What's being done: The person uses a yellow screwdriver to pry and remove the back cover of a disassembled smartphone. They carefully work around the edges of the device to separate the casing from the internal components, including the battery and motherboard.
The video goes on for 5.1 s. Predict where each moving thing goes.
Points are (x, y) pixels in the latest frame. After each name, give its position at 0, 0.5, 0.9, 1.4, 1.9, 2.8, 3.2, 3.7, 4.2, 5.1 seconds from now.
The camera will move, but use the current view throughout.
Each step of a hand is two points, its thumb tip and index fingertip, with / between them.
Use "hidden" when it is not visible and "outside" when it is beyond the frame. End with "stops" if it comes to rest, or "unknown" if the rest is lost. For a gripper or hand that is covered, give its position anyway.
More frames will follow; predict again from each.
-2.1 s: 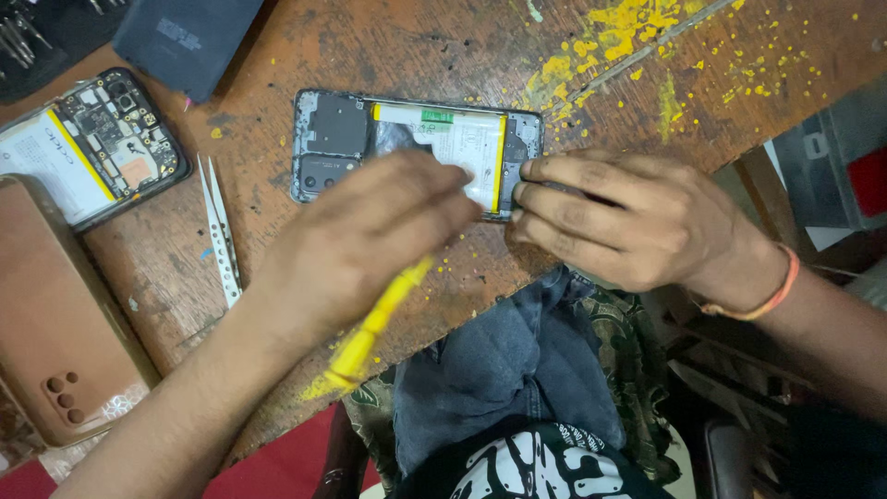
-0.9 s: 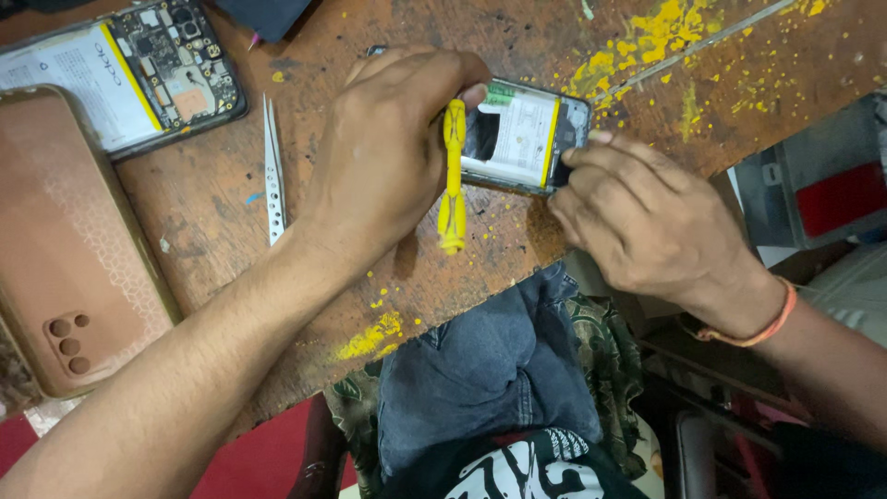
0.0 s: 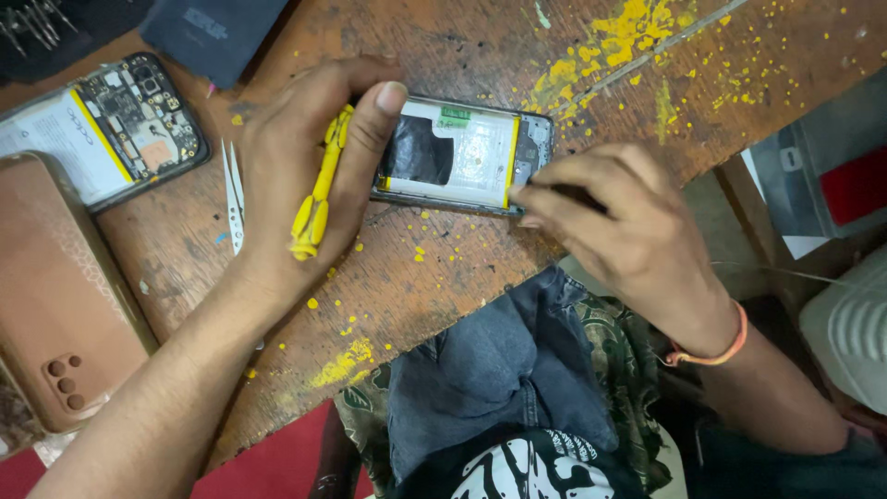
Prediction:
yellow screwdriver: (327, 172) (269, 147) (268, 151) (224, 137) (246, 149) (279, 167) (407, 212) (462, 239) (465, 246) (486, 251)
left hand: (396, 87)/(389, 77) (323, 57)/(365, 83) (322, 51)/(369, 79) (276, 39)/(353, 44) (176, 66)/(239, 50) (321, 129)/(314, 94) (447, 167)/(420, 150) (514, 202)/(479, 197) (526, 213)/(476, 215) (549, 225)/(508, 216)
right hand: (521, 226)/(520, 192) (531, 228)/(538, 206) (547, 219)/(555, 206) (665, 252)/(663, 254) (587, 320)/(575, 291) (517, 230)/(557, 109) (496, 245)/(567, 135) (513, 227)/(536, 146) (507, 228)/(536, 159) (522, 238)/(541, 161)

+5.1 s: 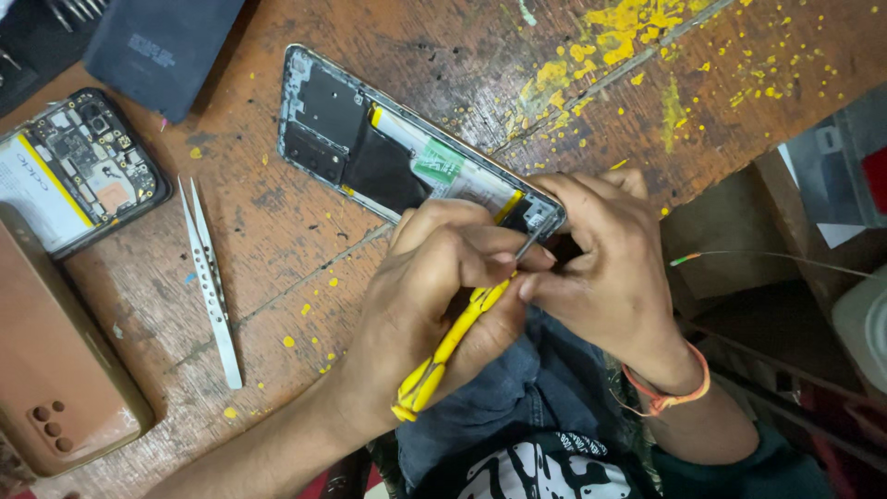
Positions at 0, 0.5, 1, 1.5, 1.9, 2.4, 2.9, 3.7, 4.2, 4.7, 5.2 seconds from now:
yellow screwdriver: (463, 326) (459, 328) (456, 321) (445, 314) (452, 324) (464, 327) (460, 327) (465, 329) (451, 313) (440, 315) (437, 313)
opened smartphone with green battery tab: (413, 159) (421, 157) (418, 160) (417, 159) (420, 158) (424, 157) (423, 157) (420, 156) (422, 153) stops
left hand: (534, 291)/(486, 288) (530, 305)/(494, 288) (529, 291)/(483, 290) (514, 279)/(464, 280) (528, 296)/(482, 288) (539, 308)/(505, 292) (533, 310)/(502, 289) (530, 315)/(509, 284) (523, 279)/(478, 269) (512, 275)/(457, 278) (499, 277)/(457, 269)
right hand: (509, 276)/(527, 194) (499, 279)/(527, 191) (497, 287)/(526, 192) (496, 280)/(526, 190) (497, 277)/(526, 197) (504, 260)/(528, 194) (506, 255)/(528, 193) (504, 267)/(527, 194) (506, 270)/(527, 200) (501, 270)/(528, 196) (500, 259)/(526, 193)

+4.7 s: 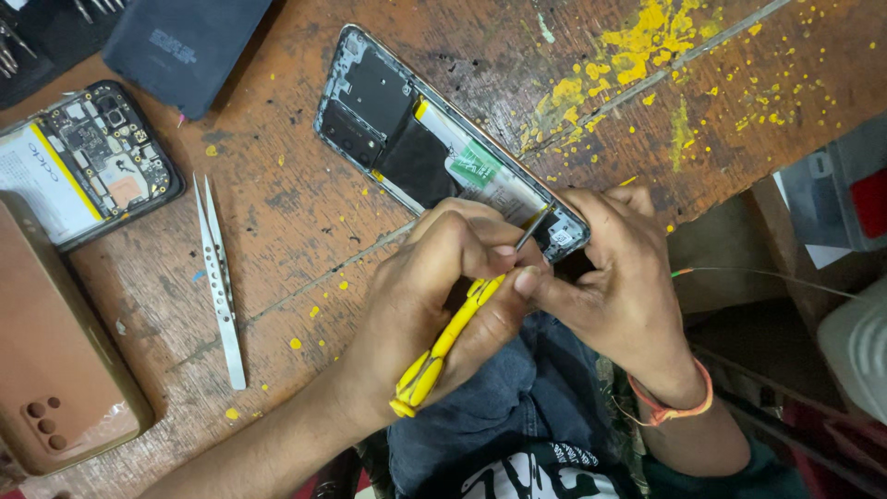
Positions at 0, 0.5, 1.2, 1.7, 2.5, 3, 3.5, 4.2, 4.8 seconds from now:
yellow screwdriver: (462, 317) (460, 314) (448, 307) (475, 326) (510, 308) (533, 325) (517, 401) (217, 282) (205, 378)
opened smartphone with green battery tab: (446, 155) (444, 158) (448, 158) (442, 156) (435, 157) (431, 163) (441, 155) (461, 156) (489, 268)
left hand: (534, 281)/(480, 281) (522, 282)/(482, 273) (510, 273)/(480, 259) (551, 307)/(517, 291) (558, 287)/(568, 234) (543, 292)/(553, 259) (545, 363)/(571, 342) (261, 199)/(215, 140) (304, 332)/(315, 232)
right hand: (513, 275)/(544, 204) (514, 265)/(543, 201) (512, 266)/(540, 205) (525, 272)/(544, 195) (524, 248)/(534, 198) (517, 262)/(534, 210) (500, 264)/(515, 210) (518, 263)/(523, 202) (606, 311)/(567, 255)

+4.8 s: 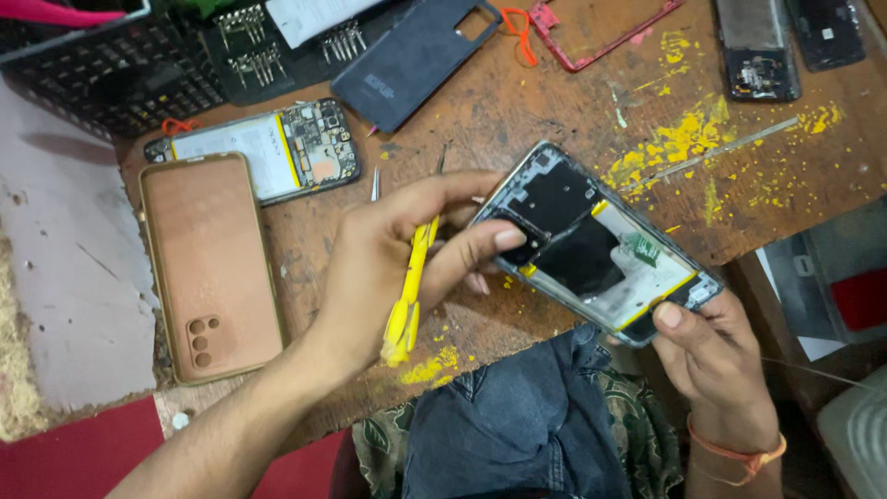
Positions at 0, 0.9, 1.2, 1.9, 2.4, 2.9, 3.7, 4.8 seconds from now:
yellow screwdriver: (416, 270) (408, 263) (440, 285) (437, 288) (441, 289) (435, 287) (385, 252) (350, 247)
opened smartphone with green battery tab: (596, 244) (591, 250) (560, 269) (555, 267) (554, 269) (561, 269) (557, 243) (547, 226)
left hand: (506, 235)/(510, 185) (480, 217)/(503, 189) (529, 266)/(517, 206) (535, 266)/(523, 228) (533, 266)/(518, 233) (533, 263)/(524, 233) (468, 196)/(483, 209) (427, 171)/(461, 195)
right hand: (667, 306)/(632, 268) (722, 296)/(671, 275) (661, 274)/(649, 252) (568, 239)/(565, 207) (566, 245)/(570, 215) (584, 237)/(594, 218) (684, 174)/(701, 167) (637, 261)/(580, 238)

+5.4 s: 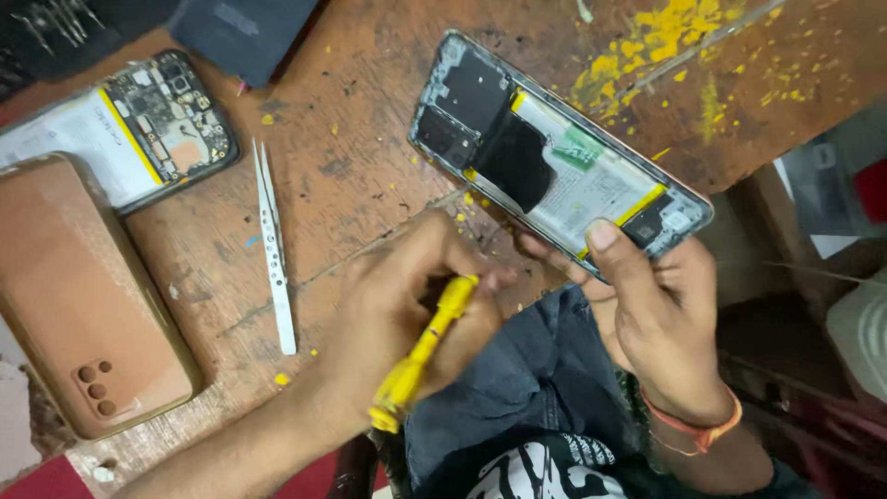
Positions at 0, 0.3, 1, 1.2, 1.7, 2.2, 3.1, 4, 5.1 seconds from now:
yellow screwdriver: (432, 337) (458, 339) (448, 334) (451, 334) (466, 355) (454, 343) (443, 324) (445, 344) (440, 336)
left hand: (492, 287)/(468, 275) (513, 294)/(486, 287) (506, 280)/(470, 281) (499, 278)/(471, 266) (512, 307)/(492, 290) (504, 300)/(486, 287) (494, 282)/(465, 266) (494, 291)/(461, 282) (495, 285)/(470, 277)
right hand: (607, 228)/(575, 194) (594, 231)/(574, 199) (585, 229)/(569, 205) (585, 232)/(569, 206) (577, 235)/(565, 211) (580, 235)/(570, 212) (576, 241)/(558, 208) (588, 229)/(568, 200) (566, 238)/(565, 198)

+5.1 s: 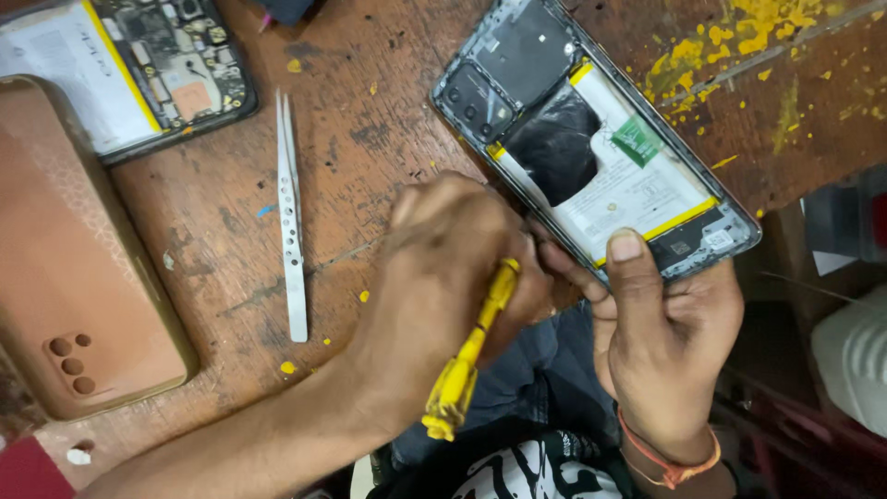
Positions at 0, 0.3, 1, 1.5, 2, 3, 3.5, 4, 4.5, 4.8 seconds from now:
yellow screwdriver: (480, 330) (478, 321) (469, 291) (482, 308) (483, 318) (427, 240) (368, 222) (314, 185) (358, 222) (343, 225)
opened smartphone with green battery tab: (593, 144) (595, 137) (593, 140) (591, 145) (593, 141) (556, 132) (571, 126) (562, 132) (561, 136) (557, 138)
left hand: (545, 279)/(524, 269) (540, 278)/(521, 269) (510, 241)/(489, 227) (525, 243)/(501, 231) (525, 254)/(512, 245) (473, 186)/(490, 103) (427, 111)/(444, 70) (375, 99)/(420, 57) (398, 145)/(439, 56) (388, 121)/(422, 62)
right hand: (630, 234)/(632, 188) (632, 233)/(635, 184) (628, 228)/(632, 179) (631, 227)/(628, 185) (630, 223)/(623, 181) (634, 214)/(730, 118) (572, 226)/(568, 187) (576, 247)/(589, 202) (548, 307)/(561, 210) (596, 230)/(690, 126)

